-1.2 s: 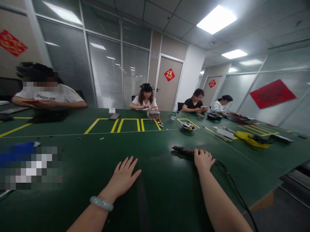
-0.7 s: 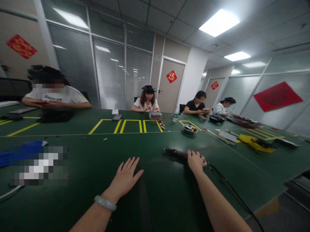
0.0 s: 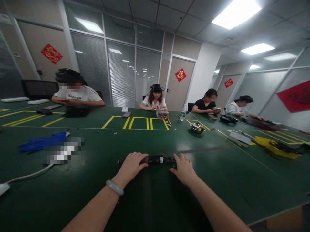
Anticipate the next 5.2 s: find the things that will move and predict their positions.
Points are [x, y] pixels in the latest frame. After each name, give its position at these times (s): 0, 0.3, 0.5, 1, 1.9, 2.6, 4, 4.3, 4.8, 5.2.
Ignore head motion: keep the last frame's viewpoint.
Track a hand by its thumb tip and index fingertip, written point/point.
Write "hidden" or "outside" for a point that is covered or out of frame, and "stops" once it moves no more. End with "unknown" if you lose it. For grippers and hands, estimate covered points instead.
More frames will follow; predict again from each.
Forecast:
corded electric screwdriver: [144, 160] [133, 159] [126, 160] [130, 159] [128, 156] [127, 157] stops
left hand: [148, 164]/[148, 155] [138, 162]/[140, 155] [130, 163]/[133, 154] [154, 166]/[155, 162] [152, 161]/[153, 160] [151, 162]/[153, 159] [152, 161]/[152, 160] [151, 161]/[151, 160] [152, 162]/[151, 161] [151, 159]/[152, 159]
right hand: [169, 166]/[173, 155] [171, 165]/[172, 165] [165, 169]/[167, 166] [166, 164]/[167, 166] [159, 158]/[159, 159] [157, 160]/[156, 161] [156, 161]/[156, 163] [156, 161]/[155, 163] [156, 161]/[153, 155] [154, 160]/[153, 161]

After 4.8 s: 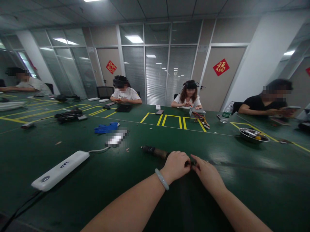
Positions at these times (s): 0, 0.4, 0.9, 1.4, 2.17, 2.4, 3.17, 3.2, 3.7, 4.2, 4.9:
corded electric screwdriver: [163, 155] [163, 155] [163, 154] [164, 154] [164, 154] [165, 155] [165, 155] [164, 154] [241, 170] [259, 174] [267, 177]
left hand: [190, 166]/[189, 164] [190, 163]/[191, 162] [187, 166]/[190, 163] [188, 165]/[190, 163] [189, 165]/[190, 163] [189, 165]/[190, 163] [190, 166]/[193, 159] [190, 166]/[194, 158] [190, 166]/[192, 157] [191, 170]/[191, 158] [187, 174]/[192, 162]
right hand: [194, 166]/[190, 158] [192, 164]/[191, 166] [195, 167]/[193, 163] [196, 167]/[195, 167] [196, 167]/[195, 167] [195, 166]/[194, 167] [193, 165]/[193, 165] [193, 164]/[193, 164] [286, 190]/[285, 193] [277, 181]/[278, 181] [178, 174]/[174, 159]

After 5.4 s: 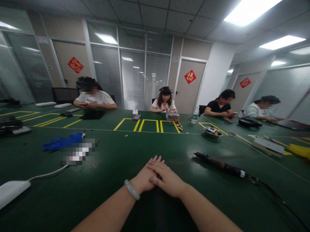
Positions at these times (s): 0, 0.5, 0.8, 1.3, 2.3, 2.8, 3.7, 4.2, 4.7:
corded electric screwdriver: [220, 165] [220, 165] [220, 165] [220, 165] [191, 161] [137, 167] [138, 167] [138, 167] [136, 164]
right hand: [152, 181]/[148, 166] [151, 181]/[148, 166] [151, 181]/[148, 166] [208, 162]/[212, 148] [201, 168]/[202, 160] [159, 171]/[159, 159] [181, 169]/[182, 168] [184, 170]/[182, 171] [177, 171]/[175, 171]

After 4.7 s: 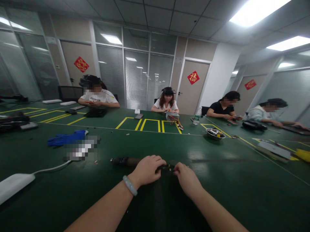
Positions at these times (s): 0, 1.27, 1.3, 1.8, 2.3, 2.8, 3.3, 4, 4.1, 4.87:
left hand: [160, 170]/[165, 167] [163, 170]/[164, 167] [163, 170]/[164, 167] [163, 168]/[165, 168] [165, 168]/[166, 166] [166, 168]/[167, 167] [166, 168]/[164, 168] [164, 169]/[164, 168] stops
right hand: [177, 171]/[175, 171] [171, 169]/[168, 170] [171, 169]/[168, 170] [171, 169]/[169, 170] [171, 169]/[169, 171] [172, 169]/[169, 171] [171, 169]/[169, 170] [171, 169]/[169, 169] [170, 169]/[169, 170] [167, 169]/[167, 169]

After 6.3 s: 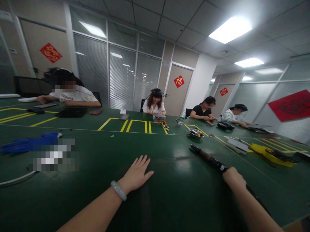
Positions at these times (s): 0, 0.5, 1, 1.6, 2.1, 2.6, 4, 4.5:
corded electric screwdriver: [209, 159] [208, 157] [208, 157] [208, 157] [207, 157] [179, 157] [126, 168] [125, 166]
right hand: [225, 170]/[227, 169] [133, 174]/[128, 164] [141, 172]/[139, 158] unknown

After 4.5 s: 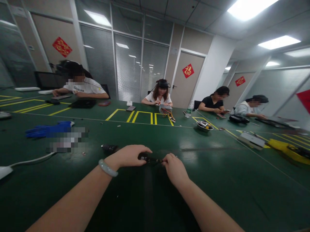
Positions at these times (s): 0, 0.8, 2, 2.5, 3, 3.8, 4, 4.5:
left hand: [144, 162]/[151, 154] [151, 163]/[151, 160] stops
right hand: [165, 162]/[163, 162] [158, 159]/[155, 159] [157, 161]/[154, 161] stops

